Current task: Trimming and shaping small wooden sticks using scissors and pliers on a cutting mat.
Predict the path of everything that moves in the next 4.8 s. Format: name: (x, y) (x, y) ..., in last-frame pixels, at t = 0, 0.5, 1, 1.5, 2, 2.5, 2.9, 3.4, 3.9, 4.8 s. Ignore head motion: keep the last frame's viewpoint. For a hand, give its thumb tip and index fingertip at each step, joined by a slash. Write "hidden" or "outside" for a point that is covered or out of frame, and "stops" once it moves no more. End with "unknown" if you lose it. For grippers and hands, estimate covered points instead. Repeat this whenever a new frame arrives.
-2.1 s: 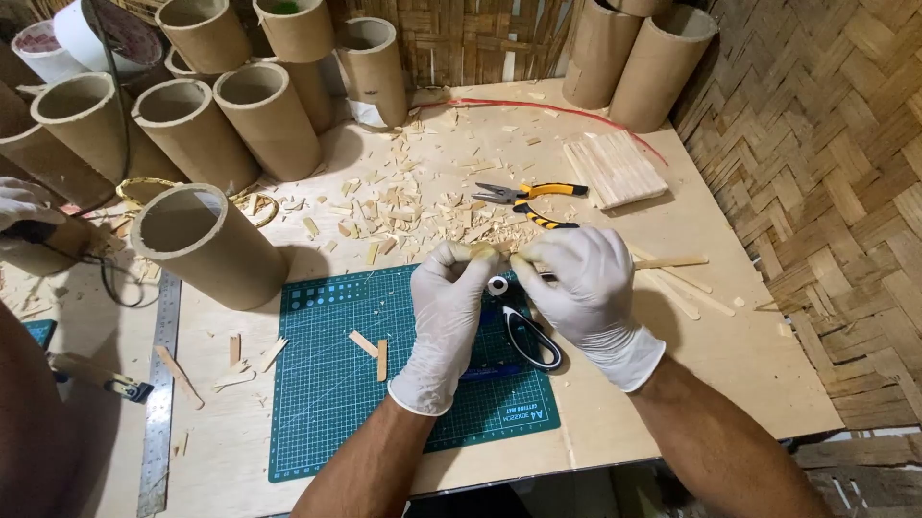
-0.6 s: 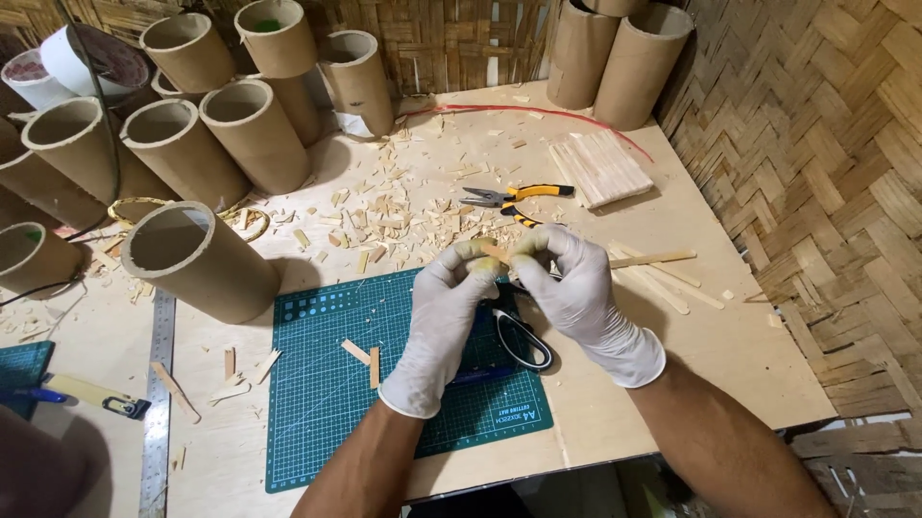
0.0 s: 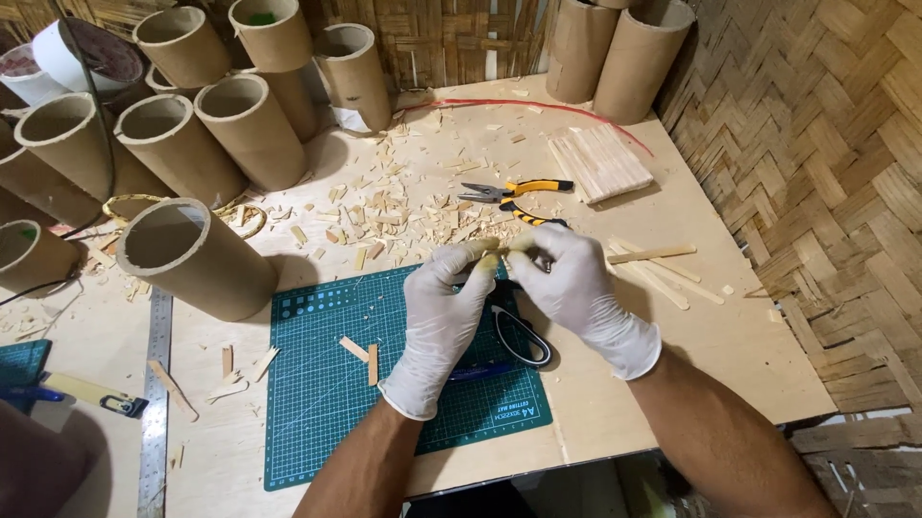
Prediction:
black and white scissors: (504, 308) (504, 308) (504, 308) (496, 300) (486, 308) (482, 292) (485, 255) (498, 235) (498, 245) (514, 227)
short pale wooden stick piece: (500, 249) (472, 251) (435, 213) (356, 212) (210, 391) (226, 384) stops
short tan wooden stick piece: (353, 348) (353, 348) (353, 348) (353, 348) (353, 348) (353, 348) (353, 348) (355, 355) (388, 303) (455, 265)
short orange-brown wooden stick piece: (373, 364) (373, 364) (373, 364) (373, 364) (373, 364) (360, 373) (363, 373) (373, 394) (373, 394) hidden
left hand: (493, 261)/(492, 245) (470, 248)/(470, 244) (429, 220)/(429, 220) (349, 232)/(342, 215) (202, 406)/(191, 398) (361, 391)/(345, 404) (350, 390)/(349, 386) (348, 353)/(350, 353) (395, 320)/(378, 307) (458, 278)/(456, 272)
right hand: (512, 258)/(508, 255) (518, 250)/(513, 252) (493, 264)/(490, 248) (510, 340)/(525, 291) (521, 348)/(540, 294) (522, 301)/(498, 256) (516, 298)/(492, 263) (502, 262)/(505, 239) (482, 288)/(493, 247) (494, 276)/(507, 222)

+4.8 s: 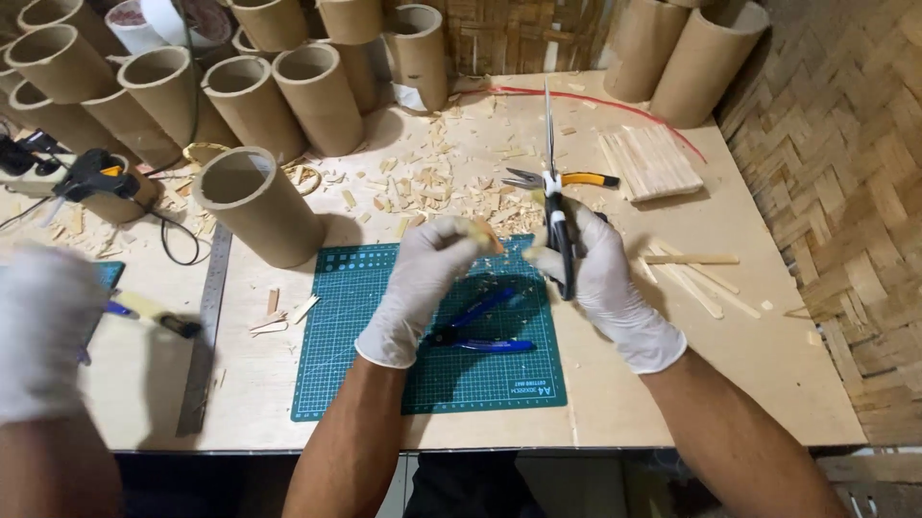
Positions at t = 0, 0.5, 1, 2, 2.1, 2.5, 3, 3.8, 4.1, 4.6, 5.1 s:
black and white scissors: (555, 201) (497, 261) (495, 262) (498, 263) (499, 263) (501, 262) (500, 264) (538, 212) (549, 212) (566, 196) (560, 198)
short tan wooden stick piece: (490, 237) (443, 201) (453, 207) (458, 212) (459, 213) (457, 213) (455, 214) (486, 226) (512, 247) (531, 237) (528, 234)
left hand: (494, 245)/(492, 241) (438, 206)/(436, 216) (449, 211)/(444, 222) (458, 217)/(452, 227) (459, 219)/(453, 228) (458, 217)/(451, 228) (456, 217)/(450, 227) (484, 233)/(480, 233) (507, 251)/(505, 244) (516, 253)/(518, 249) (513, 255)/(519, 256)
right hand: (526, 252)/(545, 203) (494, 335)/(492, 259) (490, 332)/(488, 261) (491, 303)/(492, 259) (493, 298)/(494, 260) (494, 298)/(492, 267) (493, 298)/(491, 266) (515, 257)/(530, 217) (523, 250)/(536, 207) (532, 237)/(553, 194) (527, 241)/(546, 198)

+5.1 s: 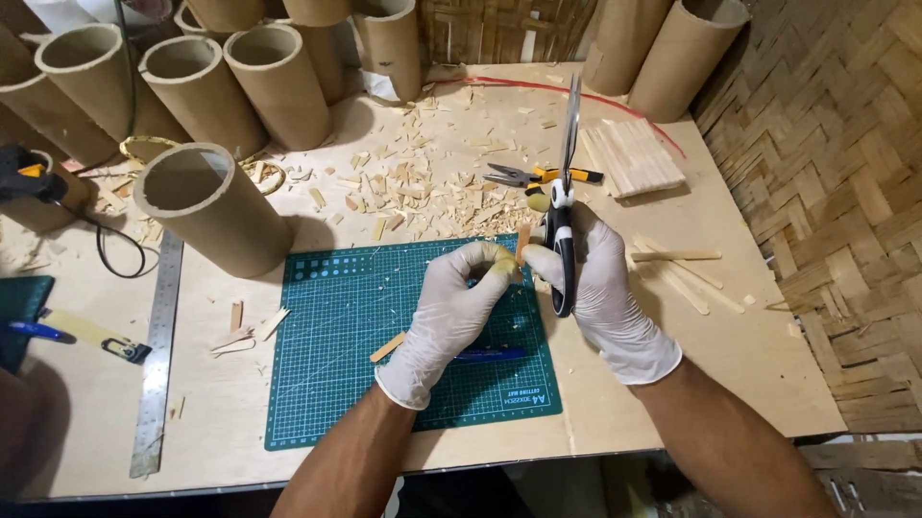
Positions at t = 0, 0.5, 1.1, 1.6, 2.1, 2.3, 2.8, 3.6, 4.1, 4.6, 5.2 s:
black and white scissors: (562, 207) (495, 262) (498, 265) (497, 265) (496, 268) (495, 268) (495, 263) (534, 225) (545, 216) (531, 225) (497, 272)
short tan wooden stick piece: (523, 242) (433, 201) (450, 204) (452, 206) (450, 208) (452, 208) (453, 202) (467, 214) (516, 240) (487, 245) (432, 219)
left hand: (511, 268)/(517, 269) (439, 228)/(445, 234) (452, 235)/(459, 244) (451, 233)/(457, 245) (452, 236)/(458, 248) (450, 240)/(456, 249) (453, 228)/(457, 237) (470, 232)/(472, 239) (508, 266)/(510, 261) (488, 252)/(492, 254) (434, 221)/(438, 235)
right hand: (526, 253)/(544, 205) (490, 313)/(487, 263) (494, 309)/(487, 264) (494, 307)/(489, 264) (487, 312)/(487, 267) (487, 315)/(487, 269) (487, 310)/(487, 259) (504, 264)/(516, 243) (520, 261)/(534, 219) (510, 270)/(521, 242) (486, 316)/(478, 275)

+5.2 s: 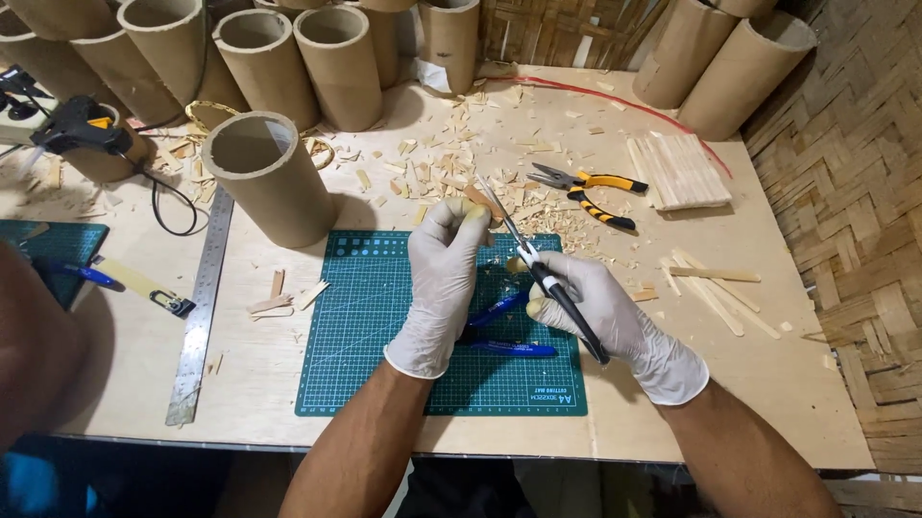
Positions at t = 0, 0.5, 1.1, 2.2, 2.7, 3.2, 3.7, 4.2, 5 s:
black and white scissors: (536, 266) (537, 265) (537, 261) (536, 261) (541, 261) (540, 262) (540, 255) (538, 256) (557, 263)
short tan wooden stick piece: (484, 204) (492, 206) (501, 207) (495, 213) (495, 213) (493, 213) (499, 207) stops
left hand: (486, 207)/(488, 222) (497, 211)/(496, 226) (502, 216)/(501, 219) (505, 219)/(511, 233) (509, 223)/(515, 237) (506, 226)/(511, 239) (517, 224)/(518, 233) (521, 225)/(519, 232) (514, 230)/(519, 235)
right hand: (521, 308)/(516, 267) (524, 308)/(523, 263) (520, 305)/(531, 251) (512, 303)/(520, 248) (524, 302)/(527, 262) (521, 304)/(527, 268) (522, 292)/(531, 249) (523, 292)/(527, 245) (552, 307)/(543, 268)

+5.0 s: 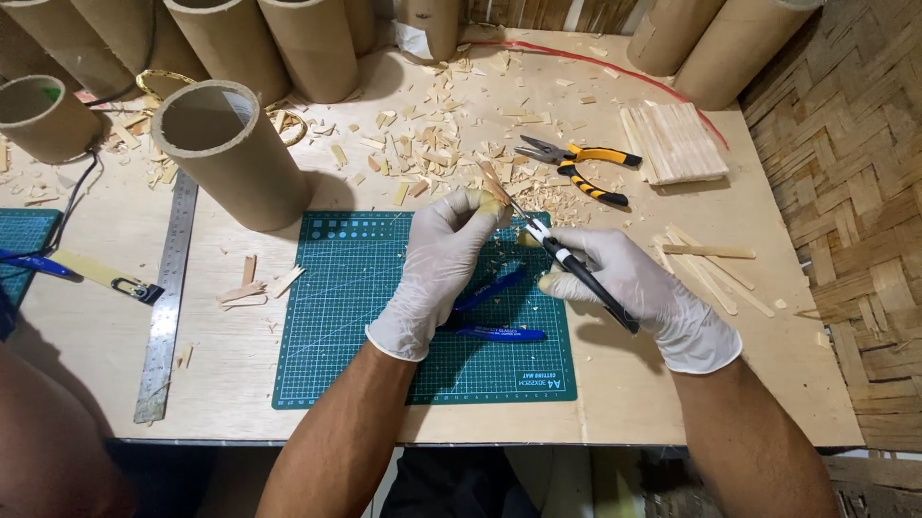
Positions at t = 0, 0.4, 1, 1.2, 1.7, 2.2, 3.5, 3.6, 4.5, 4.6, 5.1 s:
black and white scissors: (549, 243) (547, 245) (543, 247) (544, 247) (543, 248) (539, 245) (582, 202) (576, 206) (585, 211) (578, 216) (574, 221)
short tan wooden stick piece: (493, 183) (499, 188) (495, 190) (496, 188) (495, 186) (496, 186) (544, 233) (543, 238) (540, 222) stops
left hand: (503, 209)/(508, 214) (502, 218)/(506, 222) (501, 219)/(504, 225) (504, 218)/(508, 224) (502, 219)/(507, 223) (502, 219)/(507, 222) (544, 246)/(548, 233) (543, 247)/(544, 236) (539, 233)/(523, 237) stops
right hand: (543, 289)/(533, 249) (546, 291)/(534, 253) (541, 292)/(527, 254) (534, 290)/(523, 256) (531, 292)/(525, 257) (530, 293)/(526, 257) (550, 251)/(563, 210) (545, 250)/(556, 205) (542, 231)/(571, 189) (546, 232)/(576, 184) (542, 227)/(567, 188)

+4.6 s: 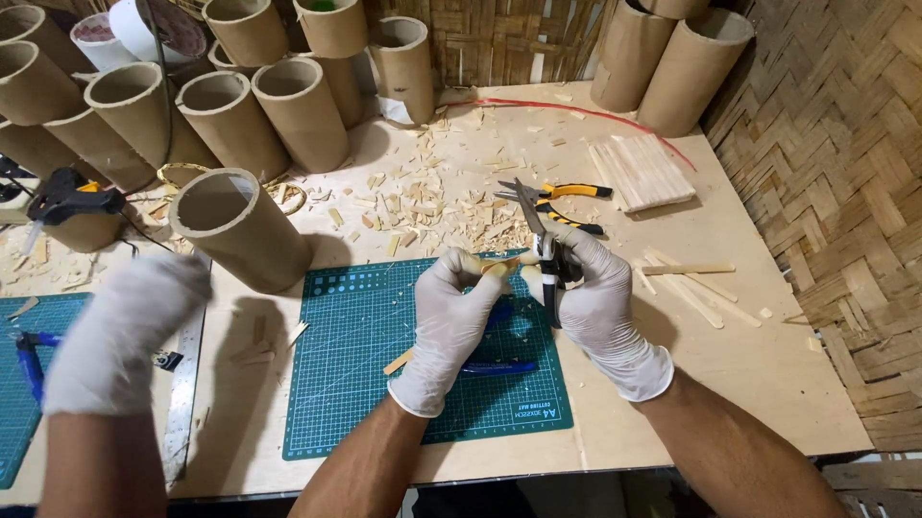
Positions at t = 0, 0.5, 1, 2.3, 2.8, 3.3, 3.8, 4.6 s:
black and white scissors: (546, 255) (542, 259) (558, 246) (524, 277) (547, 283) (545, 306) (554, 308) (494, 289)
short tan wooden stick piece: (507, 265) (504, 265) (508, 260) (487, 266) (461, 237) (440, 232) (445, 237) (422, 225)
blue-handled cutting pliers: (491, 357) (491, 357) (491, 357) (491, 357) (491, 357) (491, 357) (491, 357) (471, 361)
left hand: (506, 274)/(495, 278) (508, 275)/(499, 282) (501, 267)/(491, 274) (505, 261)/(490, 266) (463, 234)/(457, 236) (441, 230)/(430, 224) (442, 230)/(433, 223) (428, 232)/(414, 226)
right hand: (520, 271)/(539, 227) (514, 268)/(529, 232) (524, 261)/(545, 222) (512, 269)/(519, 231) (572, 308)/(566, 266) (566, 330)/(582, 289) (585, 351)/(583, 315) (511, 394)/(484, 328)

